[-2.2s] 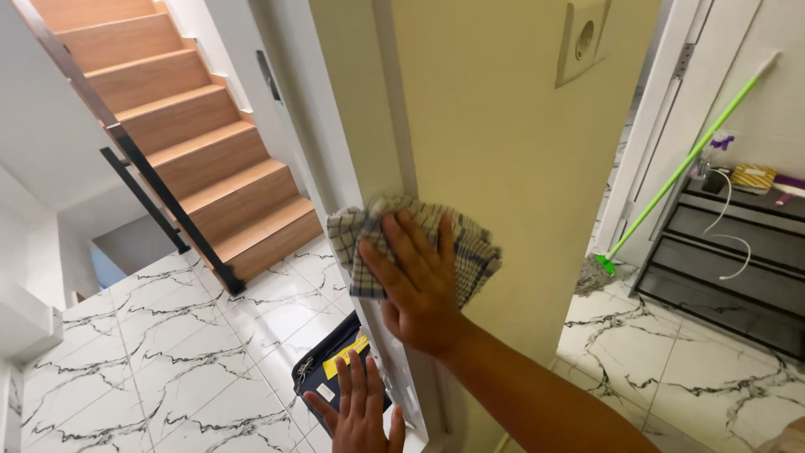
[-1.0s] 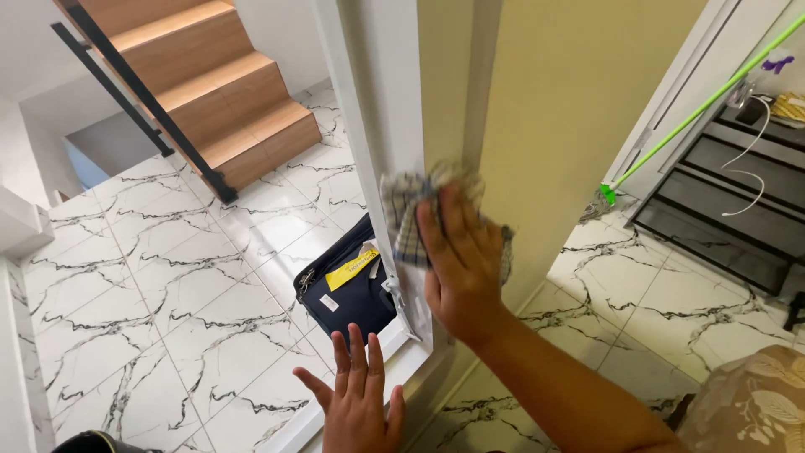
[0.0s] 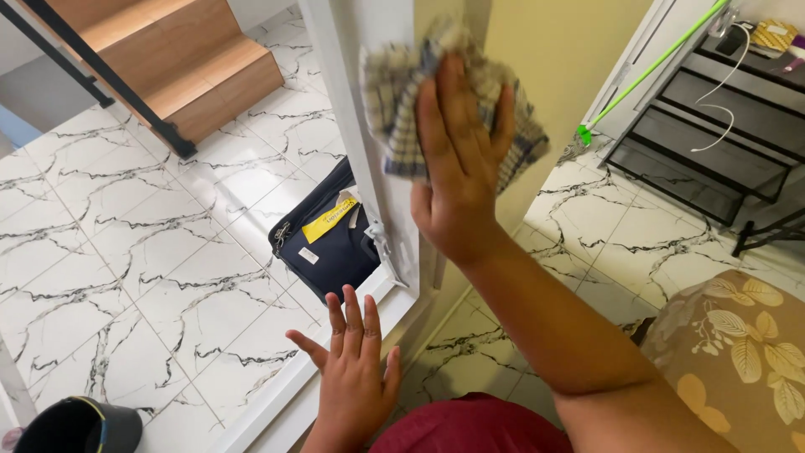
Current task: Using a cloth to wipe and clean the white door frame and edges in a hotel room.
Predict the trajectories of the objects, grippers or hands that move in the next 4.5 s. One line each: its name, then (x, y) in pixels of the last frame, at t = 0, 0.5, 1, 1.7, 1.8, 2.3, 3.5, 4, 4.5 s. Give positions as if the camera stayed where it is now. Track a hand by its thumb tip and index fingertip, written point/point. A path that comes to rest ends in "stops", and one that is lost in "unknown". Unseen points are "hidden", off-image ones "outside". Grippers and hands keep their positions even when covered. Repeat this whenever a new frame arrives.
checkered cleaning cloth: (447, 111) (435, 284) (419, 145) (446, 321) (453, 308) (445, 245) (453, 238) (444, 284) (453, 207)
left hand: (394, 346)/(365, 296) (398, 352)/(374, 303) (399, 355)/(378, 305) (416, 346)/(401, 293) (416, 347)/(401, 293) (396, 352)/(369, 307) (410, 346)/(386, 297) (414, 347)/(394, 296) (407, 339)/(379, 293)
right hand: (433, 156)/(428, 95) (446, 300)/(429, 277) (430, 189)/(407, 142) (457, 317)/(433, 293) (468, 307)/(444, 280) (440, 267)/(436, 243) (455, 262)/(449, 230) (468, 292)/(446, 272) (449, 235)/(452, 198)

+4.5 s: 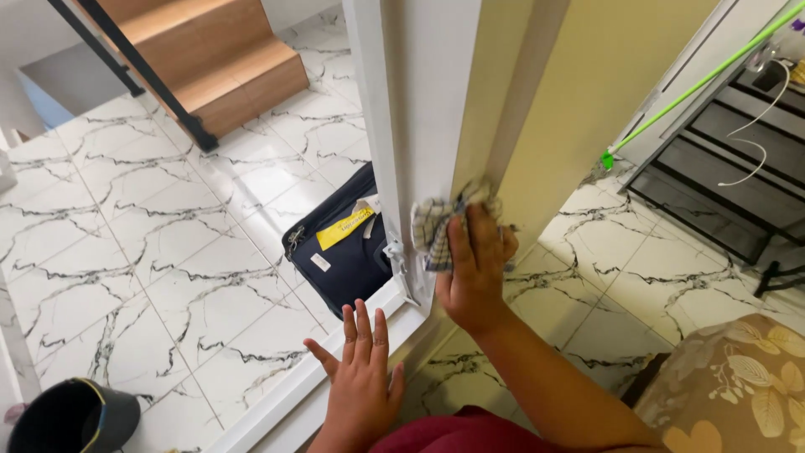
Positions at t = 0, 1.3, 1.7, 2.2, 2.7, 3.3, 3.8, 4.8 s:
checkered cleaning cloth: (455, 229) (443, 254) (435, 326) (395, 376) outside hidden outside outside
left hand: (399, 362)/(374, 312) (398, 370)/(364, 320) (383, 397)/(349, 349) outside outside outside outside outside
right hand: (449, 257)/(455, 219) (439, 281)/(440, 247) (440, 349)/(430, 321) (411, 390)/(399, 353) outside unknown

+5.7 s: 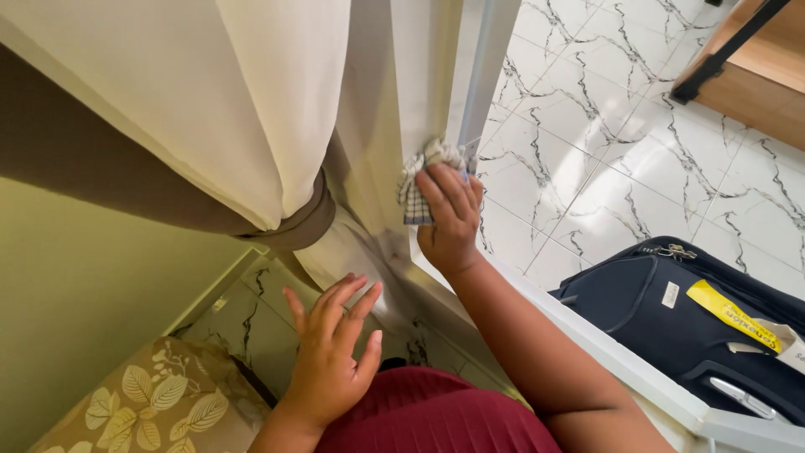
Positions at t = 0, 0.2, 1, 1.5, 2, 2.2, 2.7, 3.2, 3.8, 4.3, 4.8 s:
checkered cleaning cloth: (431, 181) (420, 223) (429, 189) (428, 258) (424, 231) (433, 255) (437, 217) (447, 253) (439, 226) (437, 236) (442, 266)
left hand: (379, 334)/(379, 286) (382, 333)/(386, 287) (380, 335)/(372, 284) (386, 333)/(380, 281) (373, 336)/(362, 287) (377, 336)/(367, 287) (375, 342)/(365, 291) (373, 341)/(362, 293) (384, 339)/(381, 293) (378, 338)/(374, 290) (384, 344)/(384, 293)
right hand: (435, 204)/(422, 174) (424, 236)/(406, 212) (424, 202)/(419, 182) (433, 265)/(410, 254) (428, 252)/(409, 237) (430, 270)/(406, 255) (439, 238)/(429, 224) (438, 267)/(416, 249) (461, 231)/(445, 208) (429, 252)/(411, 236) (435, 271)/(409, 253)

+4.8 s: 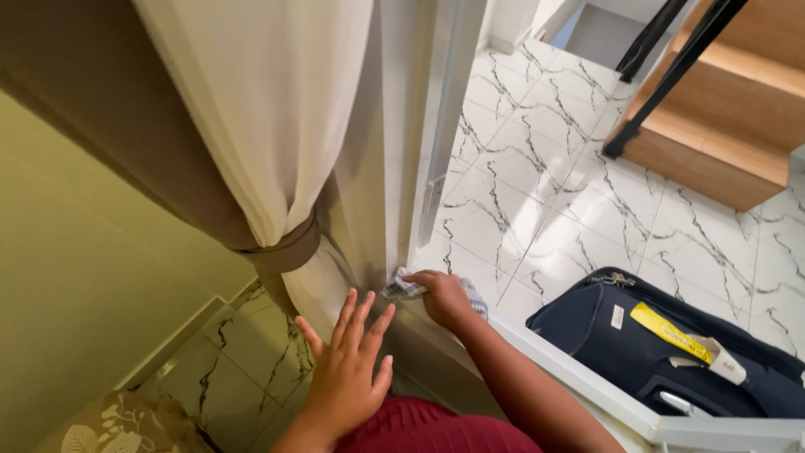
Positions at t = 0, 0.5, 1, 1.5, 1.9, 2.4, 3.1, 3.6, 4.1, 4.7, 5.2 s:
checkered cleaning cloth: (434, 289) (423, 226) (435, 293) (428, 195) (431, 276) (428, 277) (451, 297) (465, 305) (633, 405) (482, 326) (674, 452)
left hand: (387, 358)/(388, 308) (365, 376)/(360, 323) (368, 367)/(368, 315) (386, 364)/(392, 310) (398, 357)/(382, 308) (406, 362)/(386, 311) (410, 365)/(388, 317) (435, 375)/(419, 323) (430, 371)/(419, 319) (428, 369)/(421, 318) (452, 383)/(456, 331)
right hand: (428, 295)/(404, 278) (421, 243)/(406, 217) (418, 303)/(392, 284) (437, 222)/(422, 195) (427, 292)/(410, 270) (444, 279)/(415, 266) (429, 317)/(410, 284) (433, 324)/(424, 305) (582, 393)/(565, 371) (457, 344)/(437, 314) (638, 424)/(619, 394)

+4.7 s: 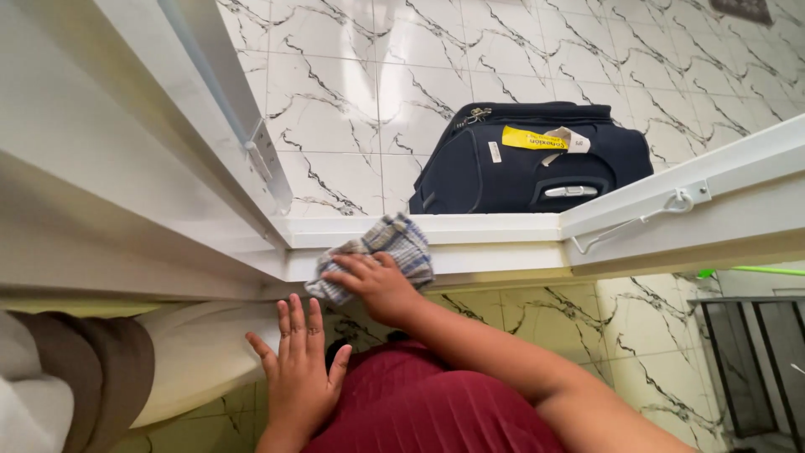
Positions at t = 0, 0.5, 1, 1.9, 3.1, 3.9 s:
checkered cleaning cloth: (377, 258) (567, 272) (381, 267) (362, 274) (363, 270) (421, 254)
left hand: (346, 347)/(309, 301) (377, 338)/(354, 288) (354, 345)/(329, 294) (358, 345)/(331, 292) (350, 344)/(325, 292) (352, 340)/(332, 288)
right hand: (362, 289)/(327, 273) (536, 264)/(514, 248) (367, 293)/(332, 272) (354, 290)/(331, 264) (347, 296)/(316, 270) (411, 279)/(409, 237)

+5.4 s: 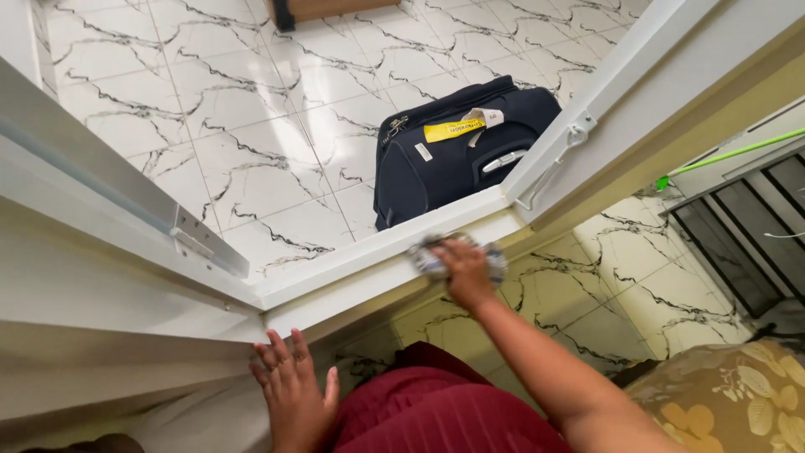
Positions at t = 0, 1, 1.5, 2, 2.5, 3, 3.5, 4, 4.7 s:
checkered cleaning cloth: (455, 259) (457, 257) (355, 297) (454, 259) (365, 283) (452, 260) (402, 275) (434, 266) (546, 271)
left hand: (335, 367)/(292, 329) (342, 365)/(299, 323) (343, 352)/(299, 313) (343, 351)/(298, 314) (341, 362)/(296, 328) (350, 358)/(311, 318) (346, 361)/(303, 323) (357, 353)/(319, 312) (432, 294)/(426, 242)
right hand: (450, 266)/(434, 250) (449, 269)/(428, 249) (375, 309)/(336, 285) (456, 277)/(435, 256) (369, 305)/(336, 291) (447, 278)/(419, 265) (404, 295)/(364, 281) (429, 282)/(399, 278) (556, 268)/(539, 229)

